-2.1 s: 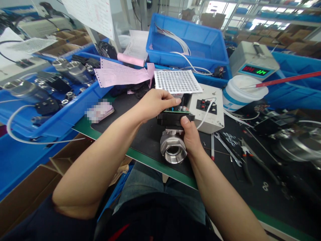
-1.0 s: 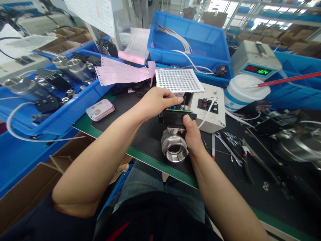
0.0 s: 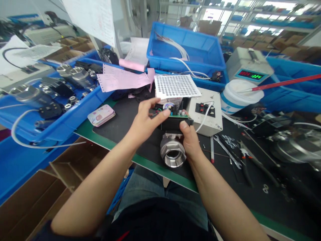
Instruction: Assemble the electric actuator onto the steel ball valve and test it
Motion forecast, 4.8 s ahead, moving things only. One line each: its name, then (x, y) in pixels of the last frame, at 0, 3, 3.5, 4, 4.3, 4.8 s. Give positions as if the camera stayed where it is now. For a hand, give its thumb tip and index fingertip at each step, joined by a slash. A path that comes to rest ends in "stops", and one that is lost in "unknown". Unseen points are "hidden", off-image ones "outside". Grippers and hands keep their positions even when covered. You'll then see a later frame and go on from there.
steel ball valve with black electric actuator: (174, 136) hidden hidden hidden (199, 145) (201, 146)
small steel wrench: (230, 150) (230, 150) (230, 150) (239, 155) (218, 148) (208, 148)

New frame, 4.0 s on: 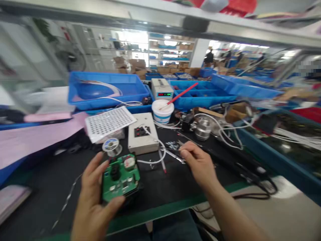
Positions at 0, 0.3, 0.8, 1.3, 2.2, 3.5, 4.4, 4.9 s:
steel ball valve with black electric actuator: hidden (114, 186) (115, 186) (114, 187) hidden (117, 190) (115, 191) (116, 193)
small steel wrench: (180, 154) (168, 157) (161, 161) (160, 162) (161, 161) (163, 160) (162, 162) (157, 166)
right hand: (179, 152)/(178, 157) (162, 164)/(160, 166) (151, 166)/(148, 167) (149, 166)/(146, 168) (153, 167)/(147, 168) (152, 169)/(149, 165) (153, 175)/(148, 177) (143, 173)/(152, 177)

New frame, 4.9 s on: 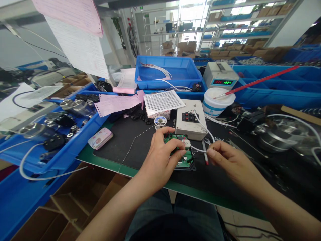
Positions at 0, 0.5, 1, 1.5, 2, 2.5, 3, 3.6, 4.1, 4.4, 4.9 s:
steel ball valve with black electric actuator: (180, 155) (179, 155) (178, 155) (178, 154) (176, 152) (177, 151) (178, 153) (174, 156) (164, 141) (161, 139) (161, 140)
small steel wrench: (206, 152) (206, 152) (204, 152) (204, 152) (205, 152) (226, 153) (231, 159) (210, 145) stops
left hand: (181, 151)/(183, 151) (182, 151)/(180, 142) (186, 155)/(174, 132) (187, 156)/(172, 131) (175, 168)/(168, 129) (175, 166)/(168, 129) (183, 162)/(163, 131) (166, 167)/(152, 134) (156, 125)/(154, 116) (154, 123)/(153, 116) (153, 125)/(153, 117)
right hand: (206, 150)/(211, 158) (210, 156)/(209, 155) (209, 154)/(220, 169) (209, 155)/(218, 170) (211, 153)/(218, 169) (226, 164)/(228, 170) (229, 170)/(227, 166) (175, 169)/(183, 136) (185, 100)/(186, 97) (182, 102)/(184, 97) (181, 97)/(181, 99)

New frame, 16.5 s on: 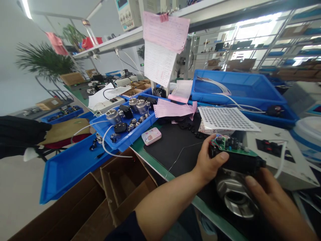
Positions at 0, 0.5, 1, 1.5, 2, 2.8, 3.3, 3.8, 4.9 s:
steel ball valve with black electric actuator: (236, 175) (233, 175) (233, 172) (229, 172) (229, 169) stops
left hand: (228, 154)/(217, 135) (221, 151)/(211, 141) (217, 150)/(210, 139) (214, 149)/(208, 140) stops

